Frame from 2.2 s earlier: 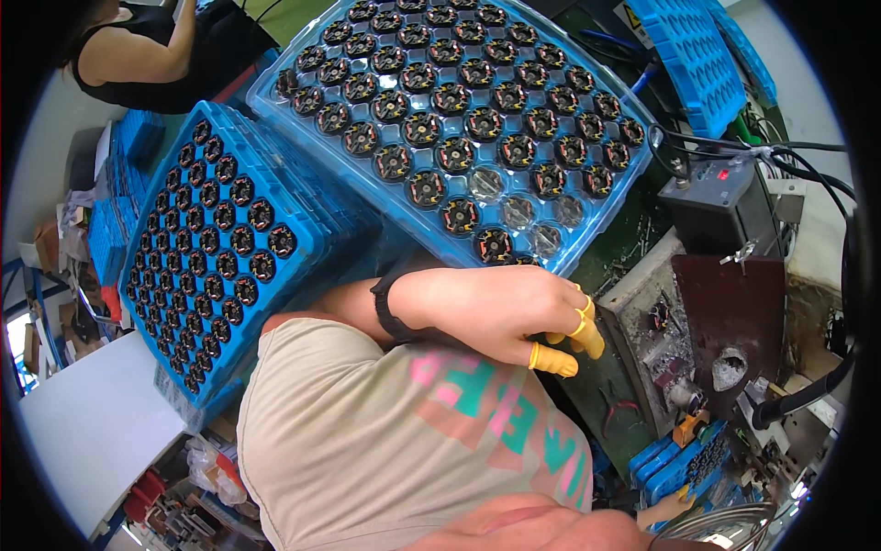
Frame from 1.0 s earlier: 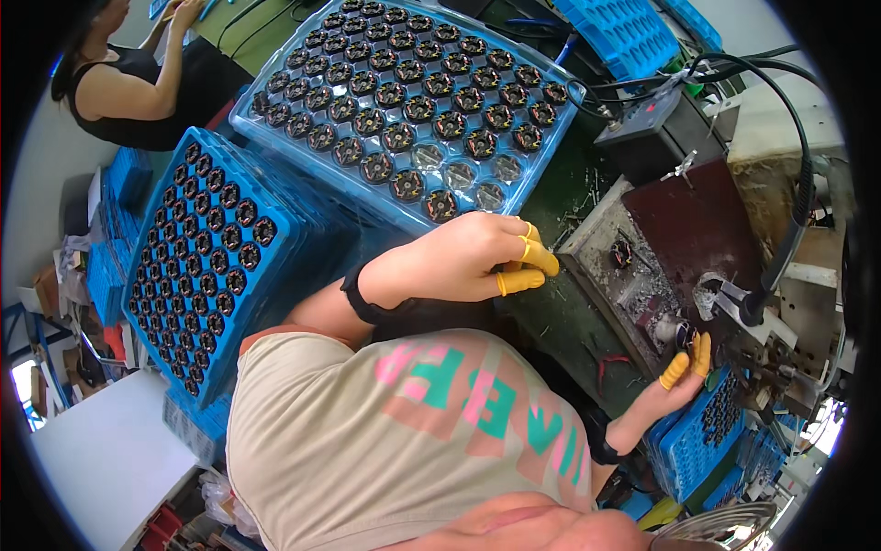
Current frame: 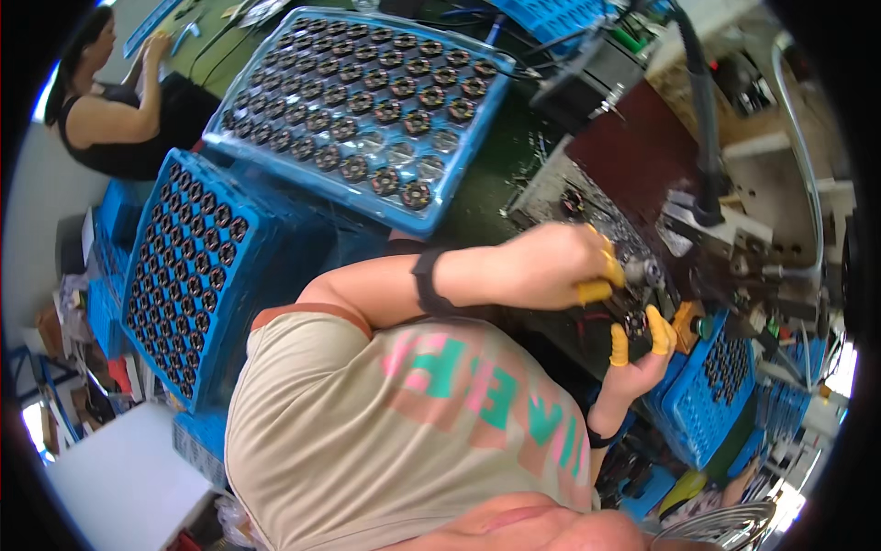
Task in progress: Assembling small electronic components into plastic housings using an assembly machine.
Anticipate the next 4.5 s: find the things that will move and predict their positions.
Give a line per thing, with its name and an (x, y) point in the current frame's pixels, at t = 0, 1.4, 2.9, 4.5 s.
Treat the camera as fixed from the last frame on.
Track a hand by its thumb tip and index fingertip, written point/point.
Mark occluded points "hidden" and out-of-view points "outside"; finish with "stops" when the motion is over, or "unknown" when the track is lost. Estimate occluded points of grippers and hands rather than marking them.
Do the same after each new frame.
round black motor end cap with copper parts: (635, 325) (636, 328) (608, 311) (574, 283)
round black motor end cap with copper parts: (571, 202) (648, 266) (657, 272) (657, 272)
left hand: (602, 293)/(616, 279) (637, 290)/(654, 246) (583, 308)/(602, 275) (559, 299)/(589, 270)
right hand: (613, 323)/(651, 310) (613, 327)/(650, 319) (577, 327)/(621, 296) (507, 352)/(554, 342)

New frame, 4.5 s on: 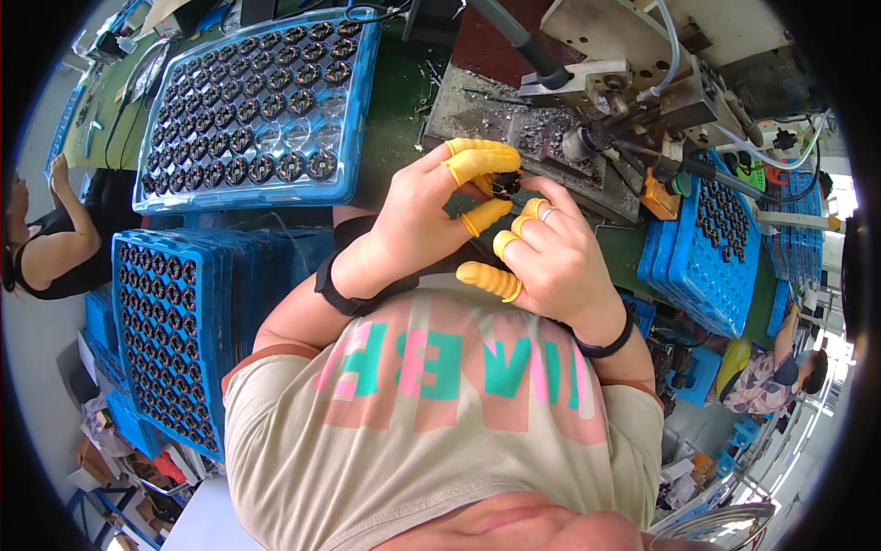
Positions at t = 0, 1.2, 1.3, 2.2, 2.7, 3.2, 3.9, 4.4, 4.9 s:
left hand: (500, 204)/(513, 159) (500, 192)/(496, 170) (498, 193)/(495, 170) (494, 192)/(488, 165) (497, 197)/(499, 157) (501, 200)/(513, 154) (501, 208)/(516, 164) stops
right hand: (466, 278)/(513, 250) (472, 294)/(521, 276) (466, 295)/(516, 274) (464, 286)/(518, 273) (466, 287)/(511, 263) (470, 278)/(518, 257) (465, 276)/(511, 255) (483, 271)/(531, 263) (499, 289)/(539, 268)

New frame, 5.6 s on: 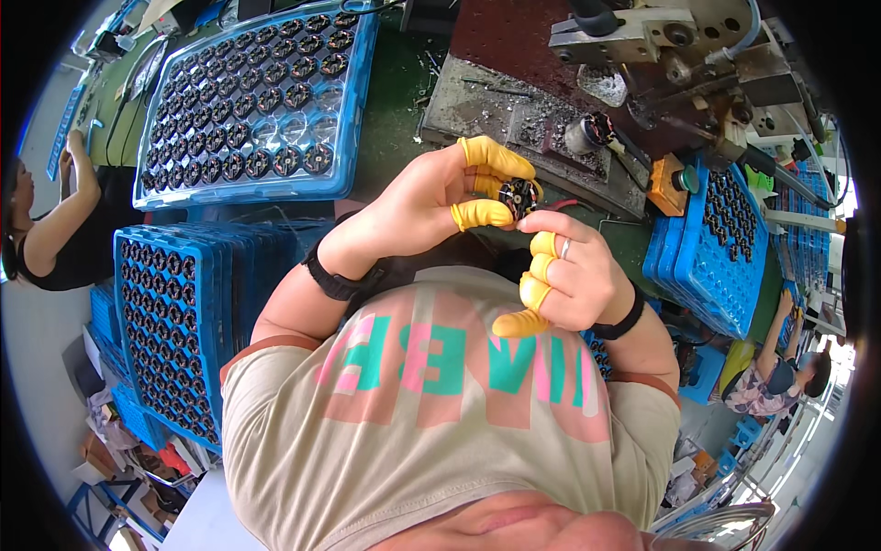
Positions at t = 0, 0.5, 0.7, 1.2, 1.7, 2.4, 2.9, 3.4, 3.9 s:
round black motor end cap with copper parts: (519, 196) (494, 155) (486, 149) (540, 161) (559, 175) (537, 156) hidden hidden hidden
round black motor end cap with copper parts: (597, 128) (597, 128) (597, 128) (597, 128) (597, 128) (600, 151) (576, 193) (703, 220) (748, 271)
round black motor end cap with copper parts: (318, 158) (318, 158) (318, 158) (318, 158) (318, 158) (318, 158) (318, 158) (299, 155) (329, 104)
left hand: (511, 221)/(525, 169) (489, 172)/(494, 127) (488, 171)/(491, 115) (535, 189)/(541, 136) (556, 196)/(570, 150) (532, 182)/(540, 130) (454, 167)/(464, 132) (292, 157)/(286, 135) (323, 120)/(315, 81)
right hand: (492, 317)/(536, 286) (484, 288)/(513, 283) (565, 226)/(584, 222) (557, 195)/(575, 153) (567, 191)/(577, 162) (575, 172)/(610, 138) (567, 216)/(597, 173) (686, 227)/(719, 215) (737, 269)/(753, 270)

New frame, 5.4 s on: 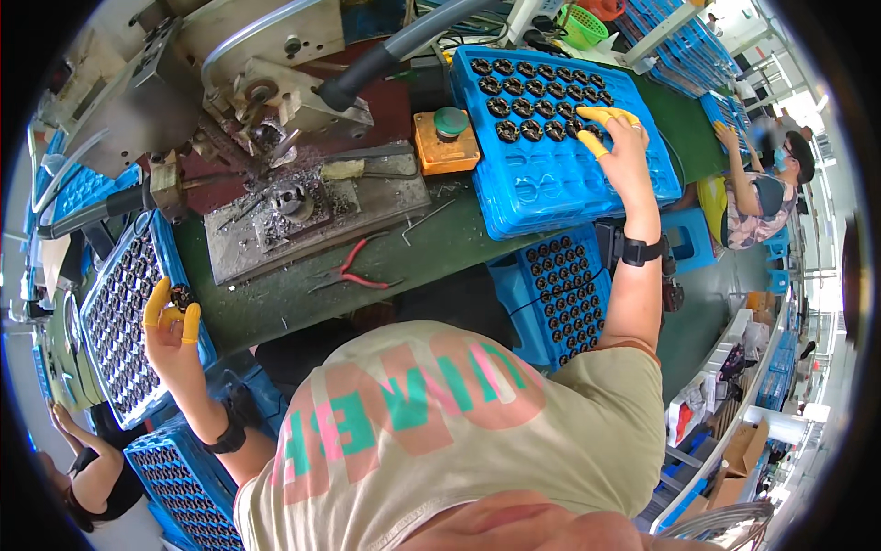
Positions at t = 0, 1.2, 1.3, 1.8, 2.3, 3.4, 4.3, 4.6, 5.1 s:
round black motor end cap with copper parts: (180, 296) (292, 196) (291, 196) (290, 200) (289, 202) (291, 195) stops
round black motor end cap with copper parts: (173, 359) (173, 359) (173, 359) (173, 359) (173, 359) (173, 359) (173, 359) (172, 359) (149, 346)
left hand: (191, 309)/(162, 283) (316, 214)/(289, 178) (312, 215)/(291, 179) (315, 211)/(304, 181) (315, 212)/(302, 182) (311, 211)/(278, 170) (164, 346)/(152, 333) (188, 354)/(164, 346) (170, 339)/(147, 326)
right hand: (587, 135)/(586, 117) (395, 247)/(387, 239) (395, 247)/(388, 240) (394, 249)/(384, 241) (374, 227)/(365, 210) (353, 208)/(328, 186) (448, 152)/(460, 118) (425, 203)/(431, 167) (424, 211)/(426, 180)

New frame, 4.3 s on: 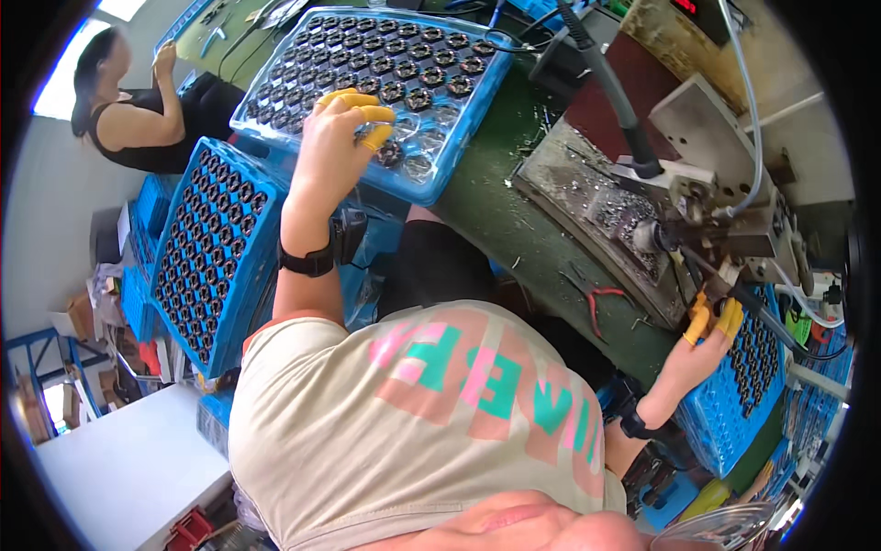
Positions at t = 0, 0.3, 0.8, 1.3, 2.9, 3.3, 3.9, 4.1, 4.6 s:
round black motor end cap with copper parts: (663, 236) (663, 236) (663, 236) (663, 236) (663, 236) (663, 236) (664, 236) (667, 234) (643, 316)
round black motor end cap with copper parts: (388, 153) (384, 151) (395, 120) (487, 141) (512, 186) (510, 187) (502, 184) (503, 178) (564, 219)
left hand: (386, 130)/(391, 108) (394, 161)/(381, 128) (408, 136)/(404, 101) (485, 163)/(498, 120) (520, 218)/(530, 174) (516, 220)/(526, 177) (516, 214)/(524, 170) (519, 211)/(527, 167) (567, 254)/(585, 205)
right hand: (704, 309)/(729, 303) (670, 321)/(698, 312) (661, 321)/(686, 311) (660, 320)/(682, 309) (667, 315)/(686, 304) (672, 319)/(692, 312) (672, 264)/(695, 242) (675, 252)/(697, 235) (632, 309)/(666, 300)

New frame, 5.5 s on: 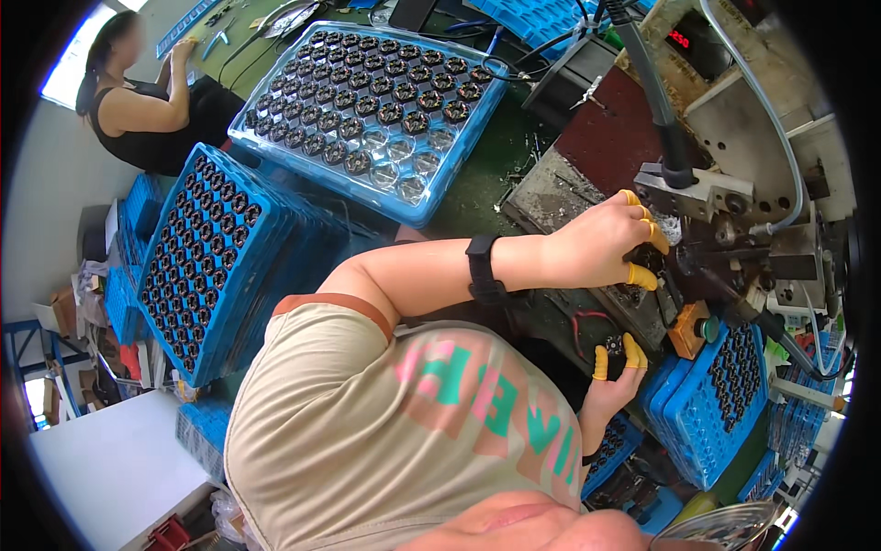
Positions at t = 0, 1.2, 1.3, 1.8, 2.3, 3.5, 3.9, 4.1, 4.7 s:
round black motor end cap with copper parts: (614, 347) (607, 345) (606, 345) (625, 323) (630, 292) (628, 288) (629, 292) (686, 321) (696, 338)
left hand: (644, 290)/(658, 248) (635, 282)/(647, 234) (632, 281)/(643, 234) (629, 276)/(654, 256) (629, 275)/(653, 231) (622, 273)/(650, 257) (630, 274)/(650, 217) (554, 267)/(578, 226) (429, 95)/(427, 82)
right hand: (599, 348)/(629, 339) (592, 349)/(625, 338) (593, 350)/(626, 339) (610, 331)/(653, 316) (614, 302)/(656, 285) (614, 299)/(655, 284) (616, 306)/(656, 289) (674, 320)/(706, 314) (686, 335)/(710, 335)

